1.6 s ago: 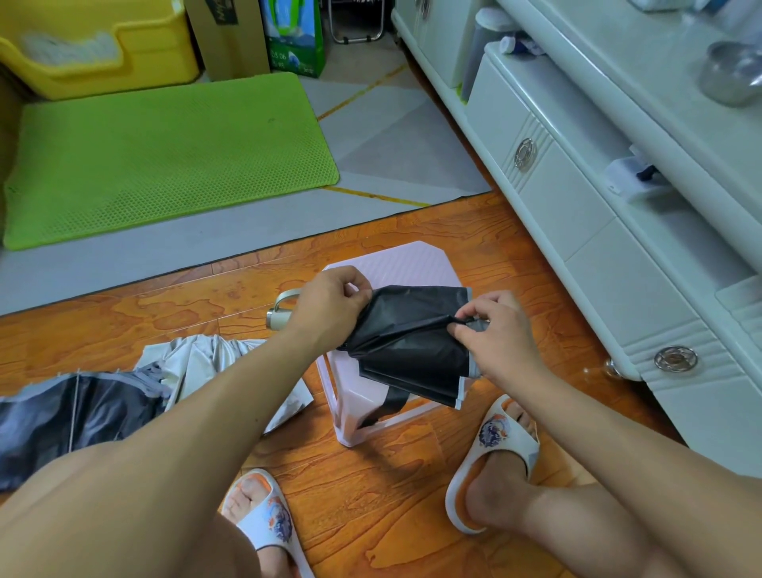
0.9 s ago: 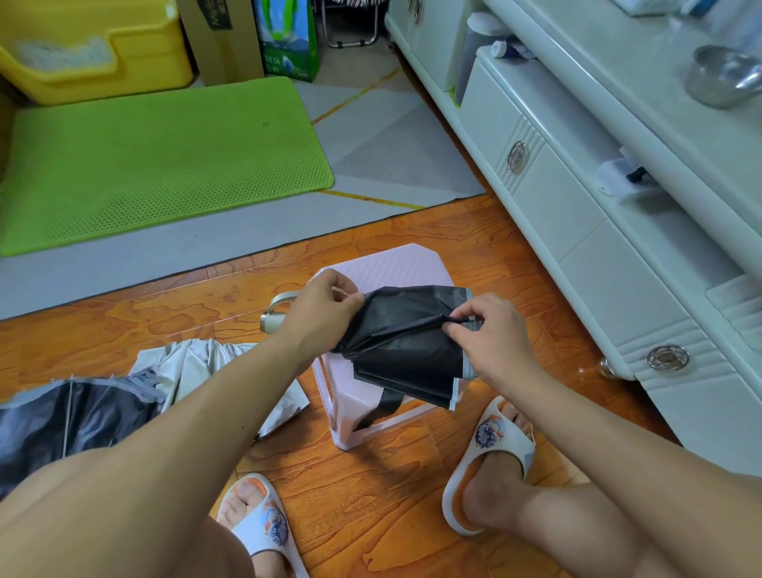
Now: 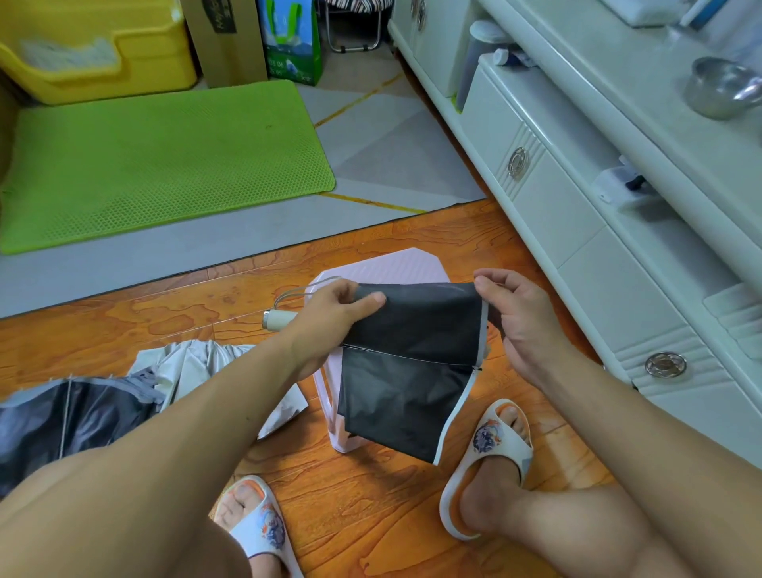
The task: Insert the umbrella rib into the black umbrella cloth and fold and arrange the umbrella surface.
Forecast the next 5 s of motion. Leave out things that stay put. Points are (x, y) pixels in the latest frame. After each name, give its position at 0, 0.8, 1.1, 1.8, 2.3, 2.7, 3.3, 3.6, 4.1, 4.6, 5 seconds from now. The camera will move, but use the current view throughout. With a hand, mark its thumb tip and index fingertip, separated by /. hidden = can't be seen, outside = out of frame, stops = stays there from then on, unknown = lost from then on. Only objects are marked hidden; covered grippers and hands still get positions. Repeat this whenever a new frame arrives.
black folding umbrella with pale green handle: (399, 340) (393, 333) (385, 336) (392, 337) (375, 308) (378, 317) (373, 350) (370, 351) (376, 352) (380, 346) (377, 342)
left hand: (384, 297)/(375, 306) (361, 300)/(368, 264) (363, 317)/(368, 285) (316, 333)/(363, 298) (282, 344)/(341, 298) (292, 356)/(314, 299) (300, 363)/(305, 346) (321, 371)/(314, 363) (314, 359)/(317, 331) (364, 361)/(360, 353) (353, 343)/(352, 349)
right hand: (477, 279)/(472, 272) (433, 308)/(436, 274) (411, 331)/(408, 292) (428, 378)/(443, 390) (428, 373)/(435, 378) (415, 413)/(407, 414) (419, 389)/(418, 361) (425, 368)/(419, 363) (415, 321)/(415, 323) (424, 313)/(422, 314) (432, 315)/(429, 318)

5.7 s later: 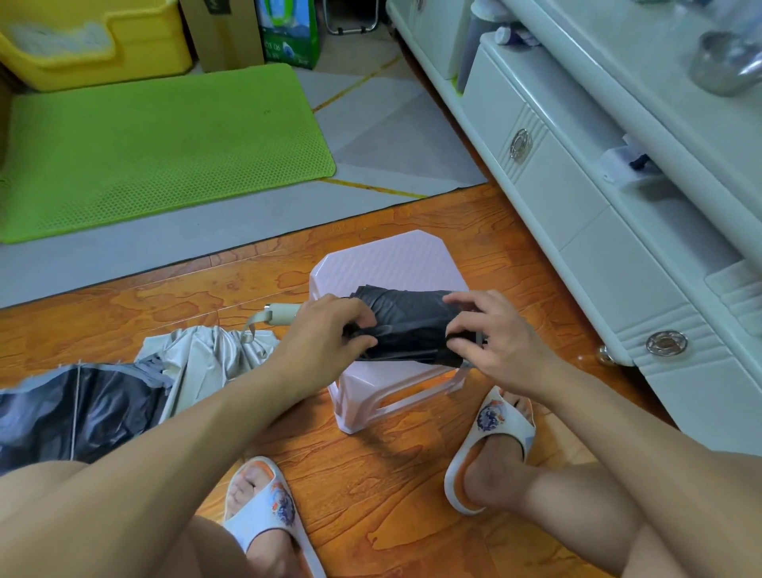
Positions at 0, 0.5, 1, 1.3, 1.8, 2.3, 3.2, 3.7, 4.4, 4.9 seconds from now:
black folding umbrella with pale green handle: (395, 322) (395, 320) (396, 318) (394, 318) (394, 316) (400, 316) (387, 324) (385, 347) (387, 328) (404, 325)
left hand: (372, 338)/(371, 327) (362, 317)/(359, 319) (380, 327)/(368, 311) (381, 330)/(358, 322) (380, 332)/(373, 321) (378, 289)/(384, 287) (302, 325)/(321, 310) (332, 359)/(330, 353) (344, 340)/(348, 306) (415, 337)/(403, 291)
right hand: (449, 340)/(446, 339) (458, 333)/(461, 333) (460, 321)/(461, 320) (459, 319)/(461, 319) (456, 318)/(460, 319) (457, 306)/(458, 306) (430, 298)/(433, 300) (429, 328)/(435, 331) (427, 327)/(427, 327) (424, 340)/(431, 344)

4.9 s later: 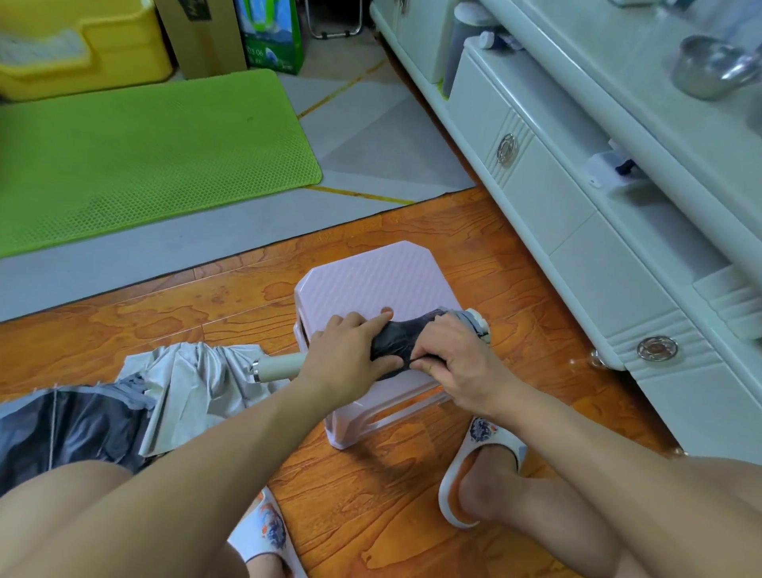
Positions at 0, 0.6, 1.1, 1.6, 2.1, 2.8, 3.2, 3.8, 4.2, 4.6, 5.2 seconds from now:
black folding umbrella with pale green handle: (391, 343) (392, 351) (381, 360) (381, 352) (378, 355) (369, 343) (360, 338) (390, 312) (395, 402) (465, 449) (533, 436)
left hand: (403, 355)/(390, 307) (386, 363)/(388, 324) (372, 377)/(381, 349) (348, 373)/(363, 348) (350, 371)/(364, 349) (360, 363)/(367, 313) (302, 353)/(304, 326) (391, 370)/(336, 346) (399, 374)/(340, 345) (503, 410)/(470, 381) (472, 411)/(502, 378)
right hand: (412, 359)/(419, 363) (420, 337)/(424, 339) (425, 371)/(418, 367) (408, 364)/(409, 368) (399, 339)/(402, 340) (392, 374)/(388, 321) (390, 366)/(390, 312) (462, 398)/(476, 370) (459, 505)/(501, 411) (529, 554)/(561, 508) (607, 511)/(661, 471)

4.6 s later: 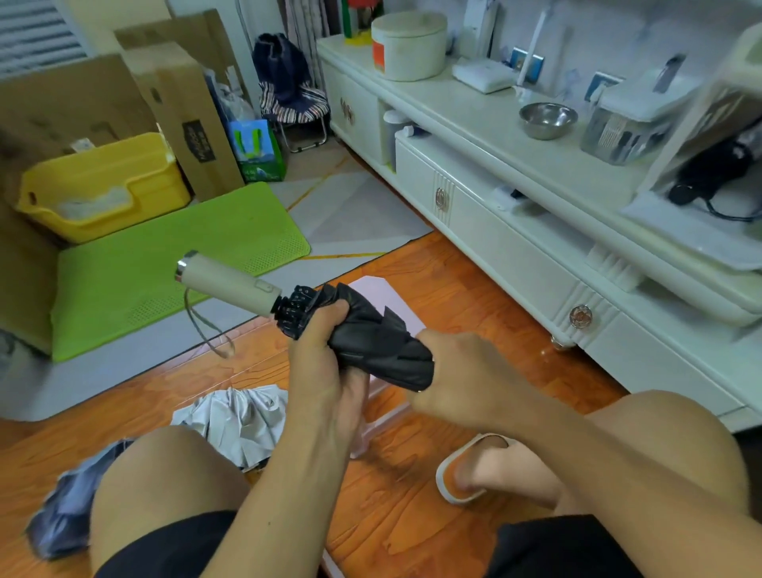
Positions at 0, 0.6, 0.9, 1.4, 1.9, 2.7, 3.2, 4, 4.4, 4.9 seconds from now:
black folding umbrella with pale green handle: (351, 330) (390, 324) (392, 349) (385, 347) (398, 344) (390, 370) (378, 373) (378, 400) (376, 388) (378, 387)
left hand: (353, 300)/(344, 296) (363, 322)/(370, 300) (367, 380)/(359, 355) (362, 374)/(352, 344) (391, 379)/(373, 365) (384, 414)/(375, 391) (372, 404)/(365, 369) (374, 383)/(368, 419) (381, 380)/(369, 411) (396, 407)/(378, 408)
right hand: (406, 390)/(414, 359) (436, 355)/(446, 323) (446, 359)/(450, 338) (422, 382)/(408, 287) (441, 293)/(452, 307) (442, 326)/(450, 320) (436, 359)/(435, 343) (425, 367)/(430, 353) (435, 331)/(436, 332) (461, 318)/(451, 313)

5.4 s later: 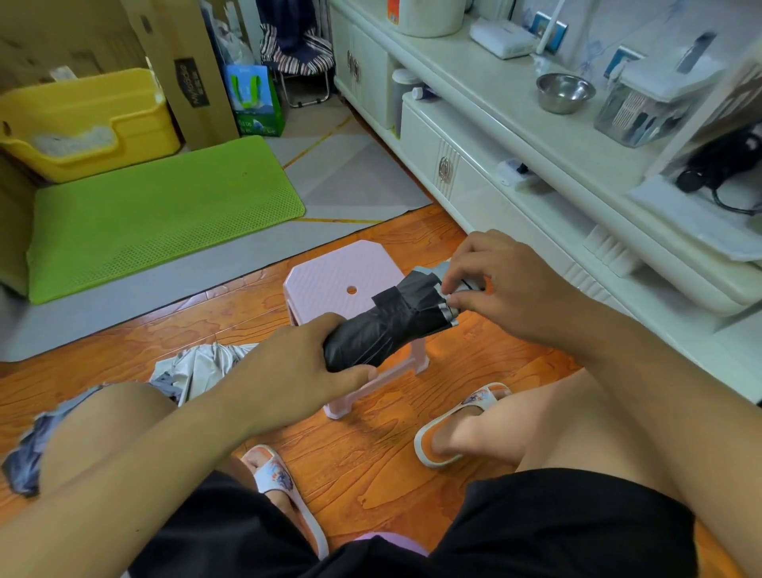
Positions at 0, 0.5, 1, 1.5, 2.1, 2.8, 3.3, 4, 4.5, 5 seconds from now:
black folding umbrella with pale green handle: (371, 334) (376, 337) (377, 336) (375, 339) (361, 341) (393, 311) (389, 302) (373, 323) (376, 336) (376, 334)
left hand: (376, 364)/(360, 332) (380, 361)/(364, 338) (382, 359)/(364, 341) (380, 364)/(362, 346) (356, 326)/(390, 372) (379, 350)/(368, 336) (354, 307)/(351, 312) (375, 348)/(353, 284) (377, 376)/(356, 315) (365, 338)/(331, 340)
right hand: (447, 301)/(442, 296) (446, 308)/(448, 294) (447, 309)/(436, 287) (450, 305)/(449, 309) (435, 285)/(454, 243) (462, 273)/(496, 241) (457, 267)/(498, 233) (448, 296)/(446, 286) (447, 288)/(451, 293) (441, 284)/(441, 291)

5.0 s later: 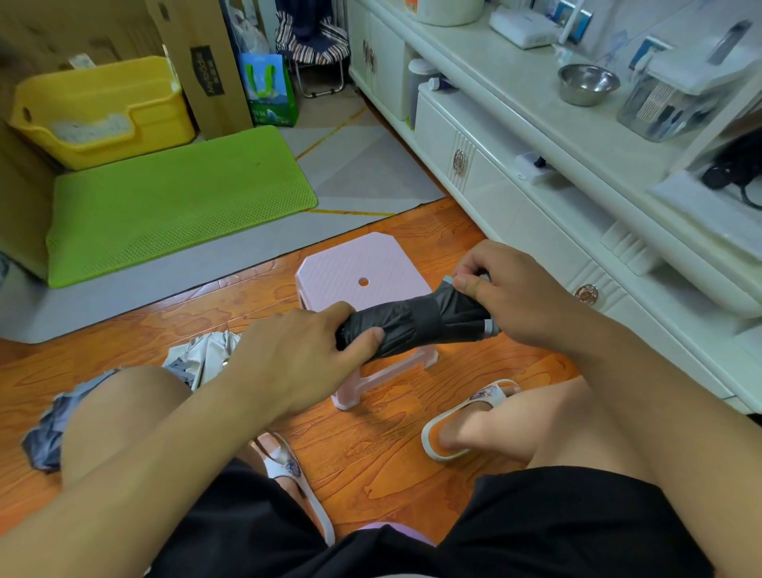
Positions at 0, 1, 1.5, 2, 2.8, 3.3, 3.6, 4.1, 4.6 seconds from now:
black folding umbrella with pale green handle: (391, 325) (382, 319) (382, 296) (381, 288) (375, 276) (372, 271) (350, 273) (382, 297) (379, 300)
left hand: (381, 329)/(345, 330) (375, 347)/(375, 296) (389, 339)/(375, 284) (388, 327)/(372, 276) (376, 320)/(363, 269) (373, 316)/(368, 269) (344, 299)/(355, 299) (368, 313)/(364, 303) (377, 316)/(361, 318)
right hand: (457, 277)/(458, 283) (403, 334)/(421, 324) (389, 313)/(399, 312) (403, 313)/(403, 296) (404, 292)/(400, 310) (385, 272)/(391, 285) (399, 297)/(366, 296) (416, 232)/(403, 228) (424, 217)/(426, 223)

